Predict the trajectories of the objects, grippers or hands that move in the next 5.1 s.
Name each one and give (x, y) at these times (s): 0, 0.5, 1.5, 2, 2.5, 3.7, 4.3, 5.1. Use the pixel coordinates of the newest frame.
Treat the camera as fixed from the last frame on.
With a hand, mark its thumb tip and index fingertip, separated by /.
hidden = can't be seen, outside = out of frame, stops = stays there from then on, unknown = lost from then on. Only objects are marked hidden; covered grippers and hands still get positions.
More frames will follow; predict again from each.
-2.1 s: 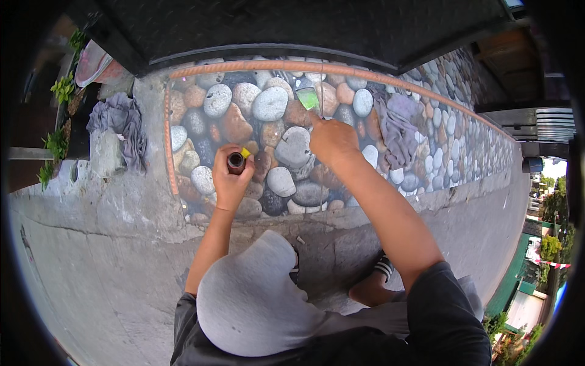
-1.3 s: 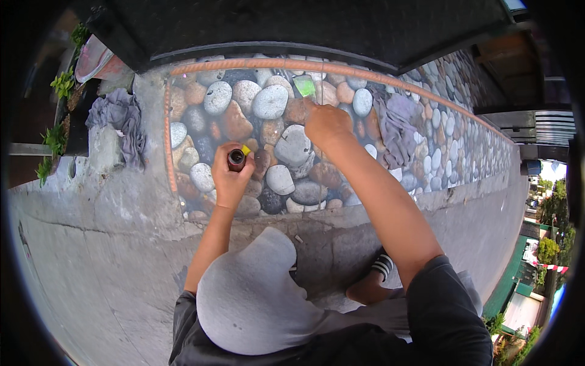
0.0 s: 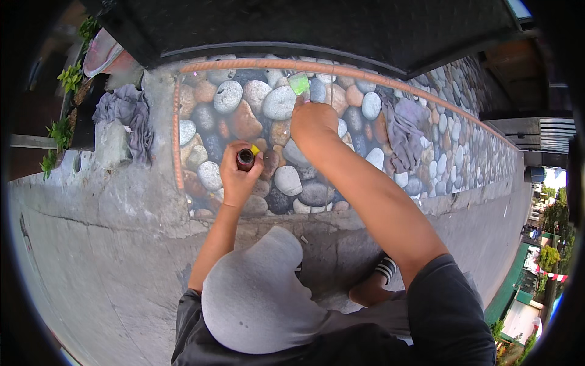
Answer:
small brown bottle: (245, 159) (250, 160) (247, 164) (248, 165) (252, 166) stops
putty knife with green label: (303, 94) (291, 114) (306, 128) (306, 133) hidden hidden hidden hidden
gray-purple rag: (404, 130) (404, 130) (404, 130) (408, 123) (275, 89) (272, 86) (274, 91) (277, 84)
left hand: (259, 155)/(249, 148) (264, 156)/(251, 149) (259, 159)/(250, 152) (262, 160)/(250, 152) (266, 161)/(252, 152) stops
right hand: (306, 117)/(305, 102) (300, 138)/(294, 117) (317, 152)/(318, 128) (379, 101)/(382, 94) (234, 104)/(228, 93) (246, 108)/(230, 93) (245, 106)/(235, 86) (244, 97)/(235, 77)

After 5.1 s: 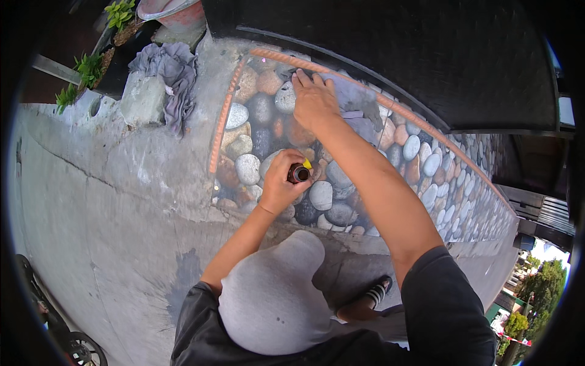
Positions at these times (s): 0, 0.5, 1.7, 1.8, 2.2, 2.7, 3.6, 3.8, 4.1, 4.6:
putty knife with green label: hidden hidden (350, 180) (354, 169) (314, 98) (307, 105) (306, 103) (303, 106) (300, 108) (305, 99)
gray-purple rag: (353, 108) (349, 117) (338, 124) (338, 124) (338, 124) (336, 117) (333, 115) (331, 113) (328, 114) (325, 125)
right hand: (303, 102)/(298, 79) (299, 112)/(293, 89) (359, 204)/(367, 192) (362, 193)/(365, 177) (321, 115)/(320, 101) (315, 117)/(313, 108) (313, 117)/(310, 108) stops

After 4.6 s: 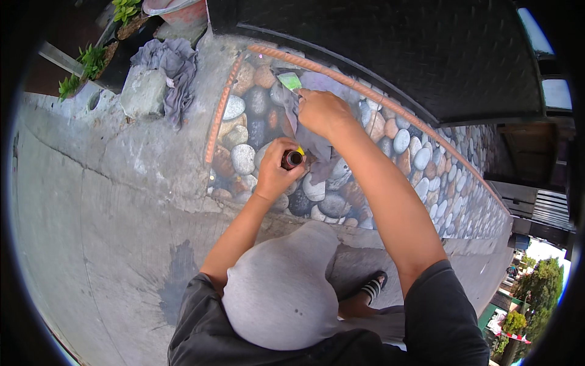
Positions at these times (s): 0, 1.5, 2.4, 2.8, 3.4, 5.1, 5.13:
small brown bottle: (292, 159) (289, 159) (286, 159) (289, 157) (272, 161) stops
putty knife with green label: (299, 91) (299, 89) (292, 91) (298, 88) (300, 85) (287, 94) (285, 93)
gray-purple rag: (318, 110) (312, 111) (310, 109) (315, 111) (312, 115) (301, 120) (299, 118)
left hand: (303, 159)/(295, 148) (299, 159)/(293, 148) (300, 160)/(291, 148) (301, 160)/(292, 147) (284, 161)/(274, 151) stops
right hand: (309, 109)/(302, 99) (314, 123)/(307, 93) (313, 119)/(303, 94) (313, 122)/(300, 92) (314, 116)/(300, 91) (303, 128)/(287, 101) (304, 125)/(288, 98)

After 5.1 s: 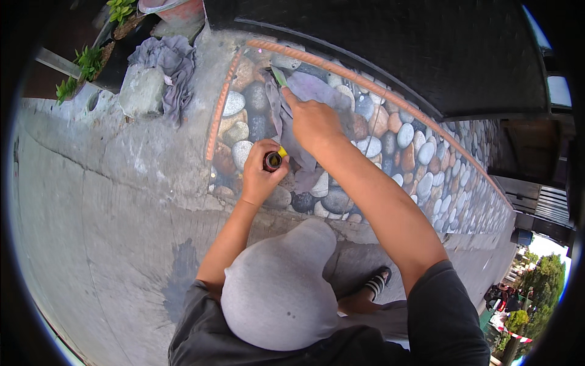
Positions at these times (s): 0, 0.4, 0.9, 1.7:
putty knife with green label: (285, 89) (281, 111) (300, 84) (327, 99)
gray-purple rag: (300, 114) (304, 117) (301, 125) (313, 134)
right hand: (305, 121)/(288, 94) (296, 136)/(284, 110) (309, 107)/(301, 85) (339, 122)/(327, 98)

